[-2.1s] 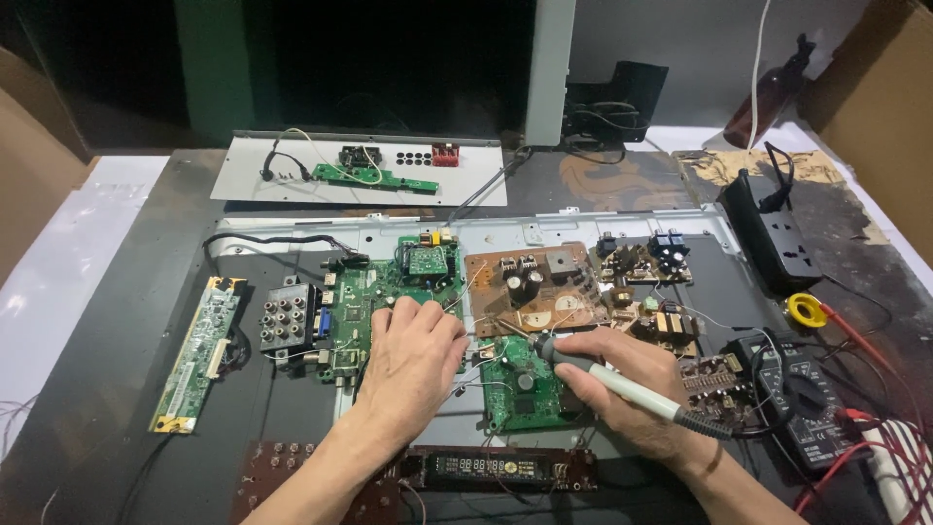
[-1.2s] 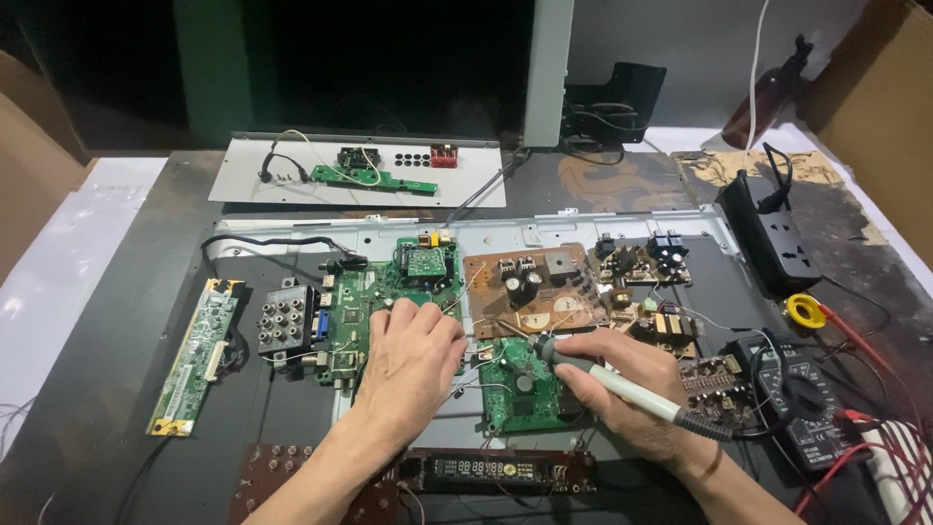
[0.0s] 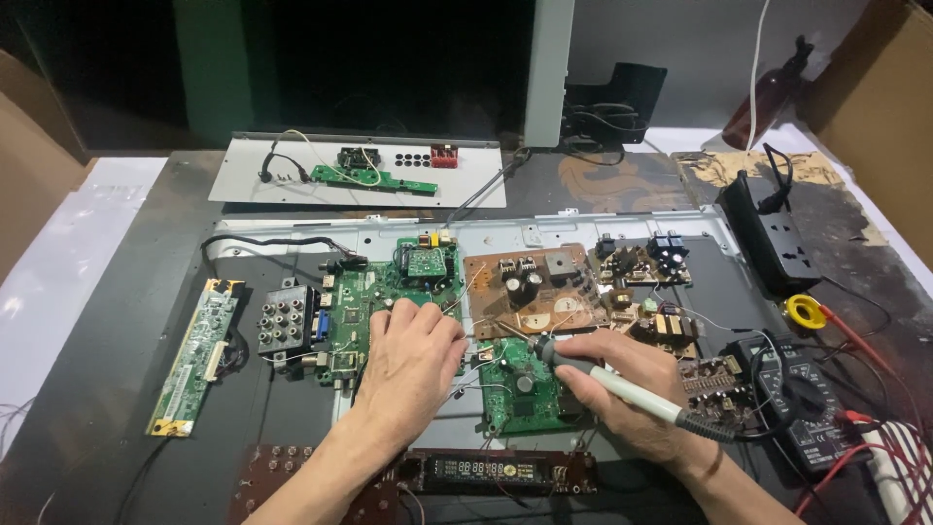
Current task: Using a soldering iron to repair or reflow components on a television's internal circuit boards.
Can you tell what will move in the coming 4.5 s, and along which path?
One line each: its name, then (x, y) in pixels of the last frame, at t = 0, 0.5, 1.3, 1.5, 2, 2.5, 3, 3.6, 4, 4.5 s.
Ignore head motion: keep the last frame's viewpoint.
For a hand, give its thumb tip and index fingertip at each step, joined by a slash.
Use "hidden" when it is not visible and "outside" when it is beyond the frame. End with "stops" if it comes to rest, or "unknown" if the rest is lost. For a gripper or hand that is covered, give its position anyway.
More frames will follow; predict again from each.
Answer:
white and grey soldering iron: (608, 378) (608, 379) (607, 379) (608, 378) (671, 344) (665, 342) (702, 333) (697, 353) (702, 356) (705, 358)
left hand: (463, 343)/(455, 340) (464, 342)/(453, 342) (463, 343)/(454, 342) (465, 341)/(454, 339) (463, 346)/(455, 342) (464, 349)/(460, 341) (464, 348)/(461, 343) (476, 338)/(476, 328) (559, 336)/(547, 326) (554, 329)/(540, 331)
right hand: (560, 374)/(558, 350) (561, 370)/(557, 350) (560, 373)/(557, 351) (561, 370)/(557, 350) (626, 326)/(620, 313) (620, 323)/(613, 319) (659, 306)/(651, 312) (651, 331)/(644, 313) (660, 332)/(648, 317) (660, 332)/(649, 320)

